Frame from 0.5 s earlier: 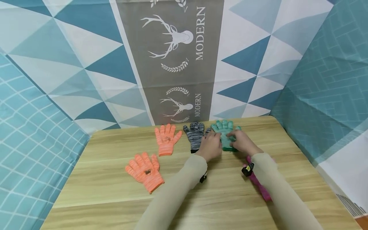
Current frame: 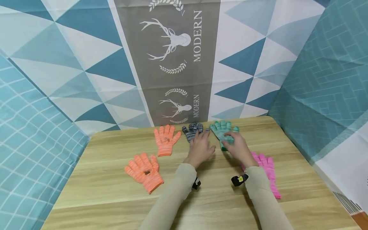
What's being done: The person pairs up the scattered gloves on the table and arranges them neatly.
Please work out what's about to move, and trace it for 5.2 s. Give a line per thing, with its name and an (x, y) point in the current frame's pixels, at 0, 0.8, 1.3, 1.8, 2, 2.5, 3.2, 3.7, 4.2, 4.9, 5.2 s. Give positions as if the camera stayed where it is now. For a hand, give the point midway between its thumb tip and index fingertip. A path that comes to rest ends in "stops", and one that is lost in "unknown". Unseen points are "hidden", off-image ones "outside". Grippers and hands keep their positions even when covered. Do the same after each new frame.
orange knit glove: (166, 140) (166, 140) (166, 140) (166, 140) (166, 140) (164, 141) (166, 151) (177, 154) (197, 153) (206, 154) (206, 158)
orange knit glove with a hole: (146, 173) (146, 173) (146, 173) (146, 173) (146, 173) (146, 173) (146, 173) (146, 173) (145, 172) (157, 181) (170, 186)
left hand: (208, 139) (179, 155) (144, 171) (120, 185) (112, 187) (107, 191) (125, 176) (124, 176) (132, 176) (149, 189) (162, 196)
right hand: (221, 138) (207, 143) (189, 145) (169, 144) (165, 144) (166, 148) (167, 153) (179, 151) (200, 150) (209, 153) (209, 156)

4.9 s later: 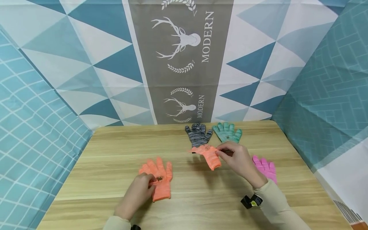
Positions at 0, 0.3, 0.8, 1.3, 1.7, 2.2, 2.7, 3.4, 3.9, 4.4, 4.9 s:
orange knit glove: (209, 155) (209, 159) (206, 164) (196, 177) (193, 183) (194, 186) stops
orange knit glove with a hole: (159, 179) (172, 185) (191, 193) (197, 201) (199, 209) hidden hidden hidden hidden hidden hidden
left hand: (151, 187) (164, 194) (184, 202) (186, 199) (186, 204) (182, 199) (183, 199) (183, 198) (183, 199) (186, 200) (177, 186)
right hand: (213, 154) (213, 157) (211, 163) (200, 172) (197, 186) (198, 189) (198, 185) (199, 192) (200, 193) (200, 192) (195, 206)

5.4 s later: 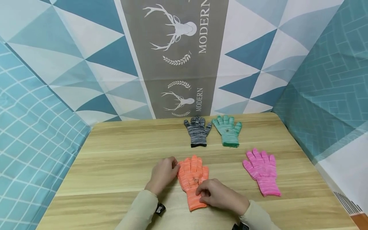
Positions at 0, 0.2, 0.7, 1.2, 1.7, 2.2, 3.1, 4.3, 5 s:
left hand: (174, 167) (170, 170) (171, 170) (174, 171) (182, 162) (176, 163) (174, 167) (189, 180) (188, 177)

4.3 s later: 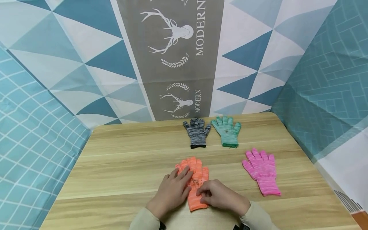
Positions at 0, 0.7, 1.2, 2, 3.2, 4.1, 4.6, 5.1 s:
left hand: (189, 180) (188, 178) (186, 176) (187, 182) (174, 166) (187, 184) (188, 187) (186, 188)
right hand: (195, 202) (194, 202) (195, 201) (194, 202) (194, 201) (196, 194) (200, 173) (201, 172)

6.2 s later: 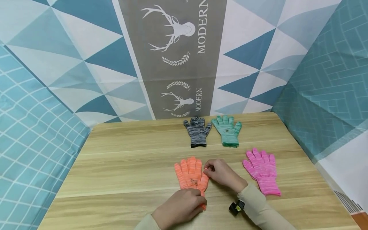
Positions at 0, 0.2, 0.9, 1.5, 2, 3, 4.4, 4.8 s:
left hand: (201, 211) (204, 210) (205, 210) (202, 213) (202, 215) (202, 215) (203, 216) (196, 201)
right hand: (201, 172) (201, 172) (203, 170) (200, 164) (195, 160) (194, 160) (186, 159) (194, 162)

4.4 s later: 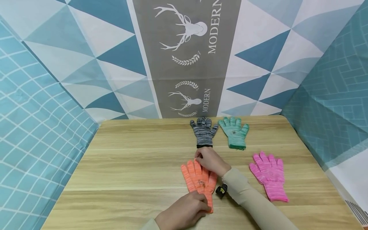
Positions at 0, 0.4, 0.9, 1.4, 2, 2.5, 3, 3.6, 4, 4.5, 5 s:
orange knit glove: (200, 181) (201, 182) (200, 182) (199, 183) (195, 180) (187, 172) (184, 169) (181, 167) (179, 164) (173, 158) (171, 151)
left hand: (208, 217) (201, 202) (197, 193) (197, 197) (190, 193) (182, 184) (178, 179) (175, 177) (172, 174) (167, 167) (164, 165)
right hand: (192, 160) (200, 163) (201, 187) (200, 194) (193, 193) (186, 184) (183, 182) (182, 182) (179, 174) (173, 165) (170, 162)

